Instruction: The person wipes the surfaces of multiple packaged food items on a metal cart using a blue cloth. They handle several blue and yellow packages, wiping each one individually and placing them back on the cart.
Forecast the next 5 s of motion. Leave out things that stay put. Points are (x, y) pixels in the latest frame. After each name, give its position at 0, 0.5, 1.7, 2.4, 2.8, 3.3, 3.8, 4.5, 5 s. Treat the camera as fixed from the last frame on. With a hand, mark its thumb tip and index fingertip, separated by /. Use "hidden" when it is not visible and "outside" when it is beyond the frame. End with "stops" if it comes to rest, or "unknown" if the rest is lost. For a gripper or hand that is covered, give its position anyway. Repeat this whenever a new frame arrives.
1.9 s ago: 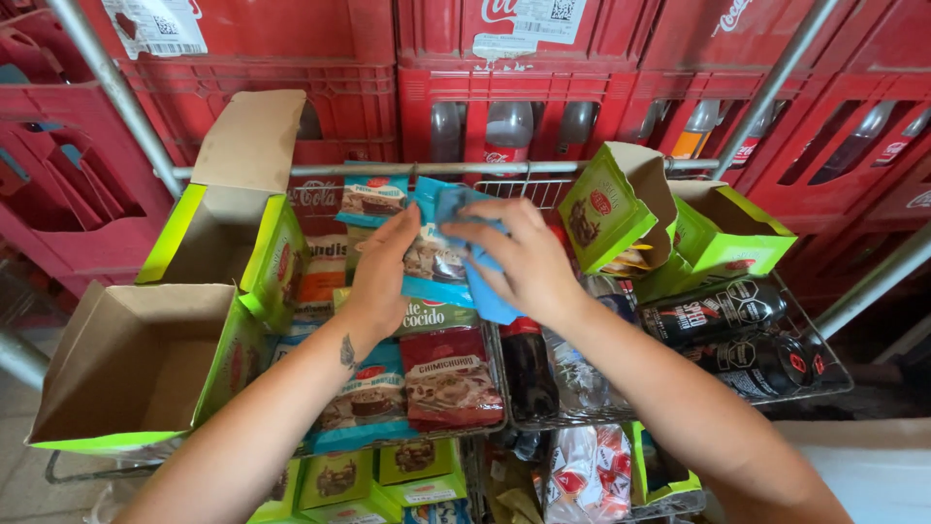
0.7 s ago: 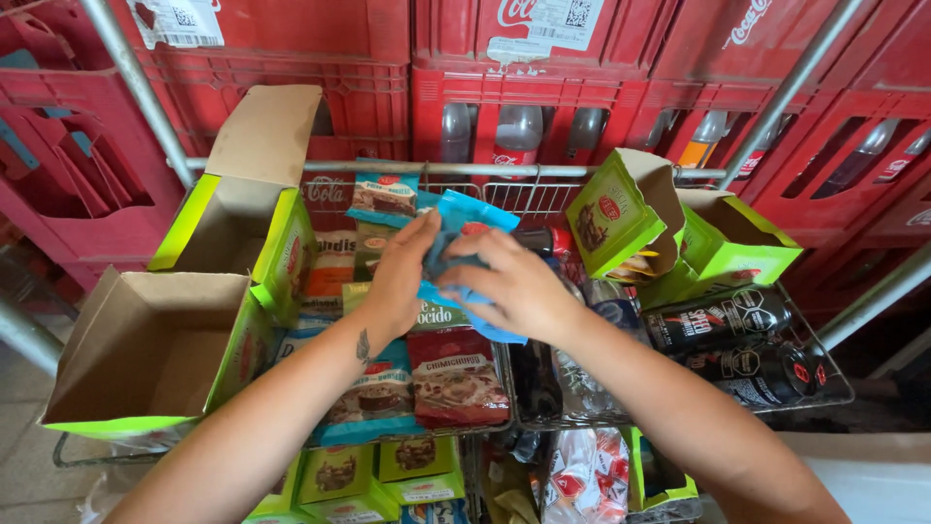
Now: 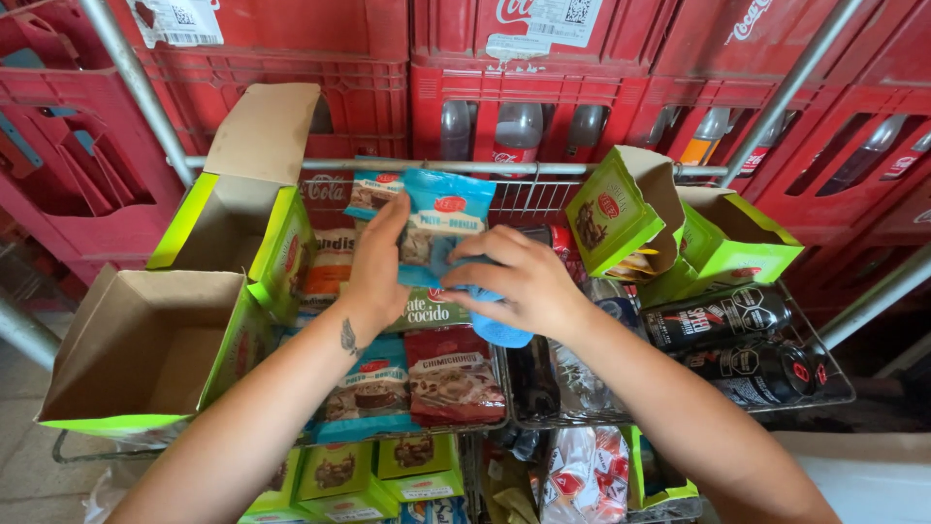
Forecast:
blue cloth: (495, 309) (496, 300) (511, 320) (479, 298) (495, 286) (494, 258) (459, 286) (457, 286) (465, 278)
blue baking powder packet: (442, 227) (446, 252) (431, 223) (441, 224) (416, 226) (424, 242) (426, 246) (414, 240) (417, 247)
left hand: (394, 206)/(408, 197) (436, 231)/(465, 233) (392, 200)/(390, 178) (458, 227)/(433, 224) (385, 201)/(404, 214) (389, 205)/(375, 222) (409, 208)/(441, 222) (391, 202)/(408, 208) (418, 183)/(409, 197)
right hand: (442, 294)/(447, 282) (453, 269)/(454, 261) (440, 260)/(453, 264) (434, 279)/(445, 263) (471, 227)/(477, 208) (501, 242)/(518, 182) (450, 256)/(430, 234) (452, 254)/(439, 230) (467, 234)/(451, 215)

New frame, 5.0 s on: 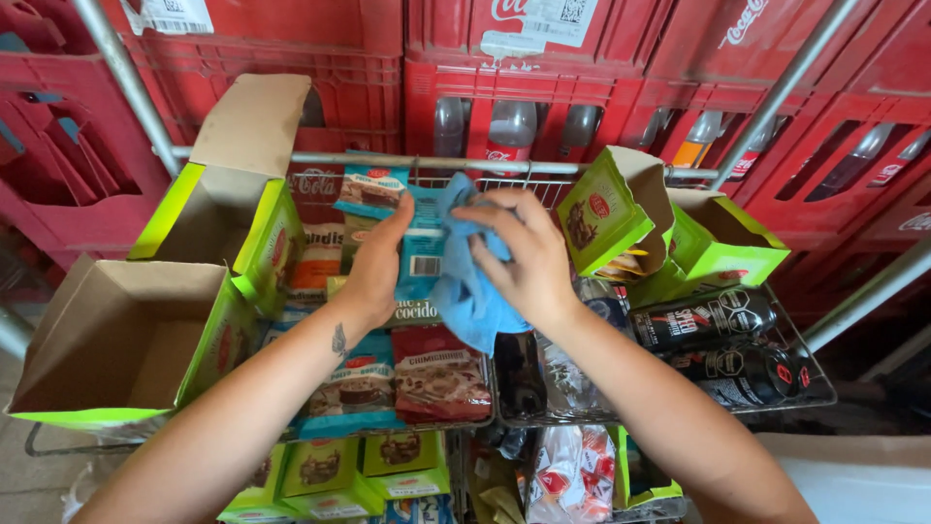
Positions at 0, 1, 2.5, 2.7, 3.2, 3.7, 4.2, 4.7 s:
blue cloth: (470, 277) (446, 319) (486, 312) (486, 306) (488, 310) (509, 281) stops
blue baking powder packet: (422, 245) (428, 229) (425, 209) (426, 203) (413, 220) (385, 248) (351, 365) (361, 368)
left hand: (425, 180)/(414, 193) (397, 183)/(397, 188) (407, 179)/(378, 173) (460, 205)/(401, 175) (397, 192)/(413, 195) (385, 199)/(367, 248) (342, 336)/(333, 342) (356, 346)/(323, 329)
right hand: (473, 232)/(457, 213) (435, 306)/(423, 295) (451, 250)/(467, 259) (452, 260)/(464, 256) (441, 260)/(450, 253) (488, 214)/(489, 221) (480, 223)/(485, 228) (478, 226)/(484, 228)

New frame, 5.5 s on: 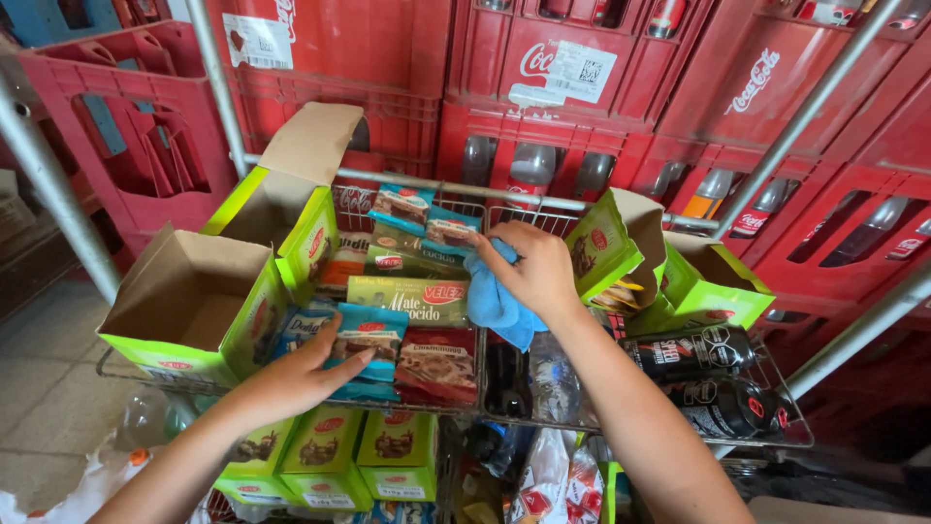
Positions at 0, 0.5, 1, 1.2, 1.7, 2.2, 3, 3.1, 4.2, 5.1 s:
blue cloth: (498, 295) (500, 297) (499, 295) (498, 294) (512, 292) (513, 306) (434, 259) (419, 269) (408, 275) (477, 241)
blue baking powder packet: (452, 231) (452, 231) (452, 231) (445, 227) (439, 227) (419, 202) (411, 213) (406, 215) (398, 216) (413, 233)
left hand: (372, 359)/(334, 321) (423, 276)/(414, 253) (428, 263)/(421, 233) (422, 249)/(423, 248) (443, 226)/(450, 218) (428, 196)/(439, 211) (422, 207)/(429, 207) (424, 196)/(431, 205) (397, 206)/(419, 243) (421, 199)/(424, 209)
right hand: (477, 235)/(484, 244) (478, 233)/(488, 241) (476, 233)/(485, 243) (477, 235)/(485, 247) (473, 212)/(456, 261) (477, 225)/(475, 216) (429, 291)/(443, 244) (390, 332)/(404, 255) (407, 301)/(400, 261) (480, 233)/(474, 201)

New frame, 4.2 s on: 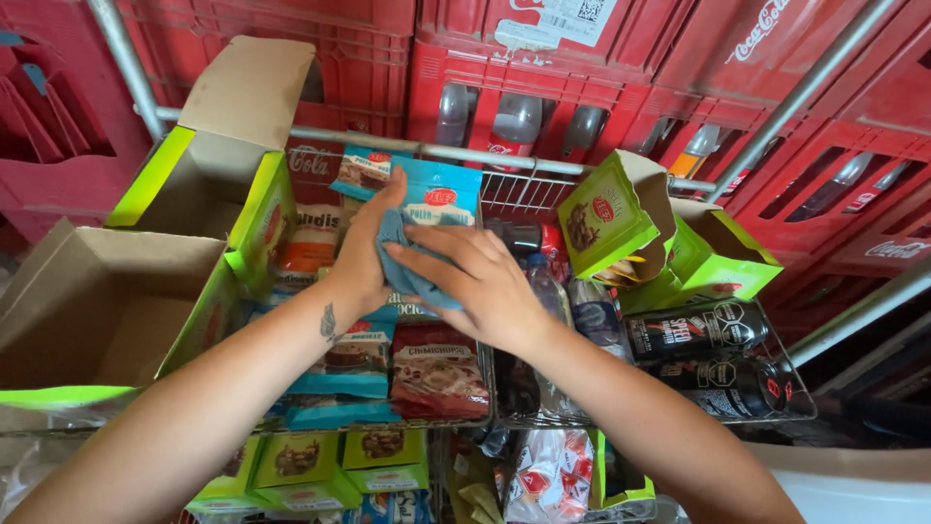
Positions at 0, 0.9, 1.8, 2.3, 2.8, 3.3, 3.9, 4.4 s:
blue cloth: (407, 266) (489, 222) (503, 221) (431, 262) (463, 246) (418, 277) (527, 243) (496, 317)
blue baking powder packet: (436, 218) (439, 231) (440, 236) (443, 220) (411, 208) (435, 214) stops
left hand: (388, 180)/(415, 224) (419, 171)/(411, 178) (440, 177)/(431, 182) (405, 172)/(399, 171) (369, 163)/(371, 159) (402, 175)/(398, 167) (395, 163)/(393, 168) (394, 167)/(402, 226)
right hand: (407, 297)/(397, 251) (491, 211)/(486, 172) (499, 206)/(507, 170) (430, 289)/(414, 265) (463, 267)/(454, 243) (420, 296)/(403, 287) (529, 177)/(530, 186) (436, 282)/(463, 290)

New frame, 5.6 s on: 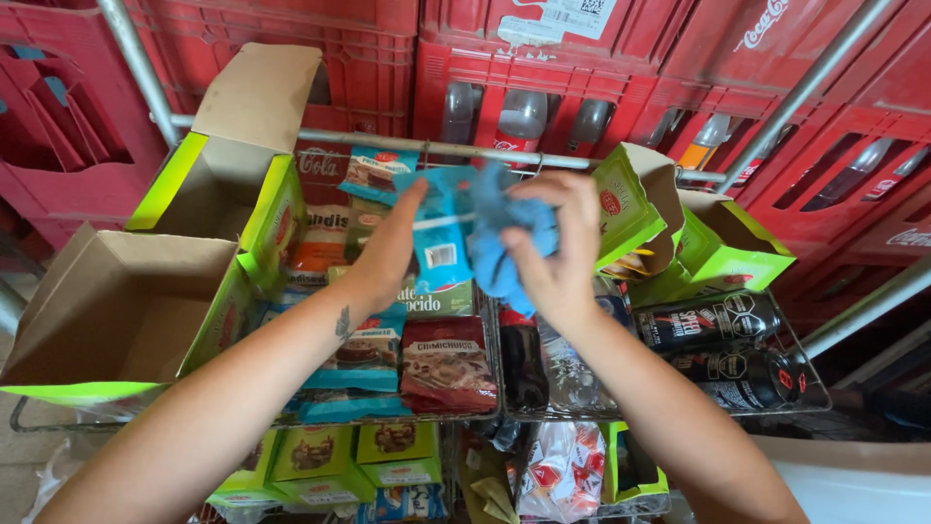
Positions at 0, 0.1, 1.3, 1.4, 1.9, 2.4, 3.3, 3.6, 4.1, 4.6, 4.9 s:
blue cloth: (506, 240) (464, 261) (439, 280) (472, 251) (504, 221) (423, 280) (474, 274) (443, 303) (478, 255) (444, 311) (456, 290)
blue baking powder packet: (439, 230) (441, 225) (456, 213) (429, 240) (442, 239) (424, 211) (429, 229) (425, 214) (432, 250) (425, 214) (425, 211)
left hand: (440, 171)/(437, 178) (437, 189)/(453, 194) (425, 185)/(438, 240) (440, 172)/(440, 169) (429, 183)/(424, 181) (393, 155)/(445, 170) (393, 166)/(439, 152) (383, 159)/(441, 144) (433, 185)/(435, 179) (376, 153)/(425, 185) (387, 145)/(383, 162)
right hand: (510, 229)/(515, 190) (469, 274)/(459, 222) (444, 280)/(421, 253) (469, 239)/(458, 201) (503, 198)/(509, 161) (423, 300)/(406, 291) (455, 272)/(451, 247) (427, 316)/(427, 299) (465, 240)/(469, 209) (425, 319)/(419, 278) (427, 277)/(445, 224)

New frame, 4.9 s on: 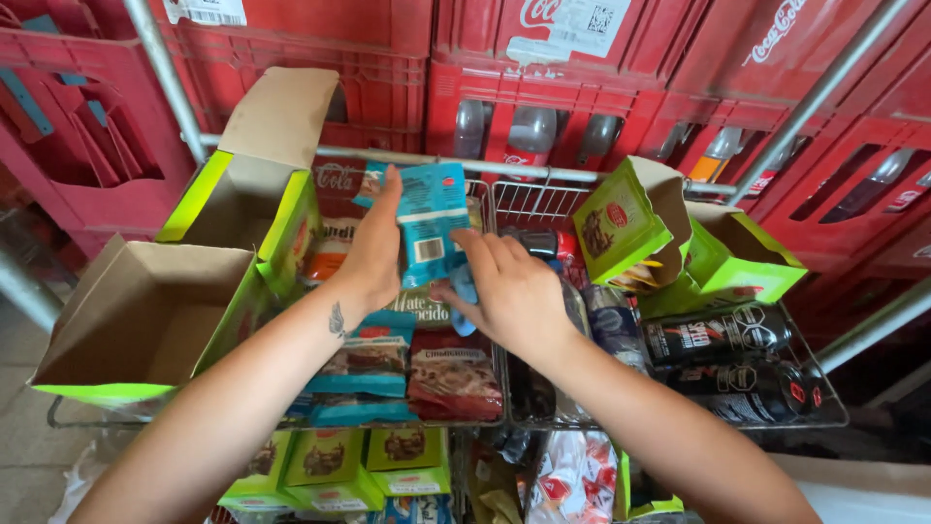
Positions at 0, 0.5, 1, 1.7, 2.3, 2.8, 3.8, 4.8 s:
blue cloth: (464, 298) (487, 289) (508, 260) (511, 251) (510, 259) (510, 264) (507, 277) (443, 260)
blue baking powder packet: (433, 223) (469, 178) (438, 208) (352, 345) (375, 347) stops
blue baking powder packet: (371, 185) (371, 185) (371, 185) (371, 185) (371, 185) (381, 189) (454, 206) (471, 225)
left hand: (399, 162)/(396, 177) (448, 207)/(429, 166) (405, 180)/(391, 168) (323, 311)/(304, 277) (364, 204)/(341, 194) (380, 183)/(346, 186) (443, 197)/(432, 179) (461, 211)/(469, 221)
right hand: (436, 286)/(454, 235) (484, 234)/(494, 240) (501, 206)/(515, 185) (490, 205)/(507, 193) (482, 215)/(504, 207) (479, 227)/(498, 218) (467, 228)/(499, 241) (427, 301)/(431, 268)

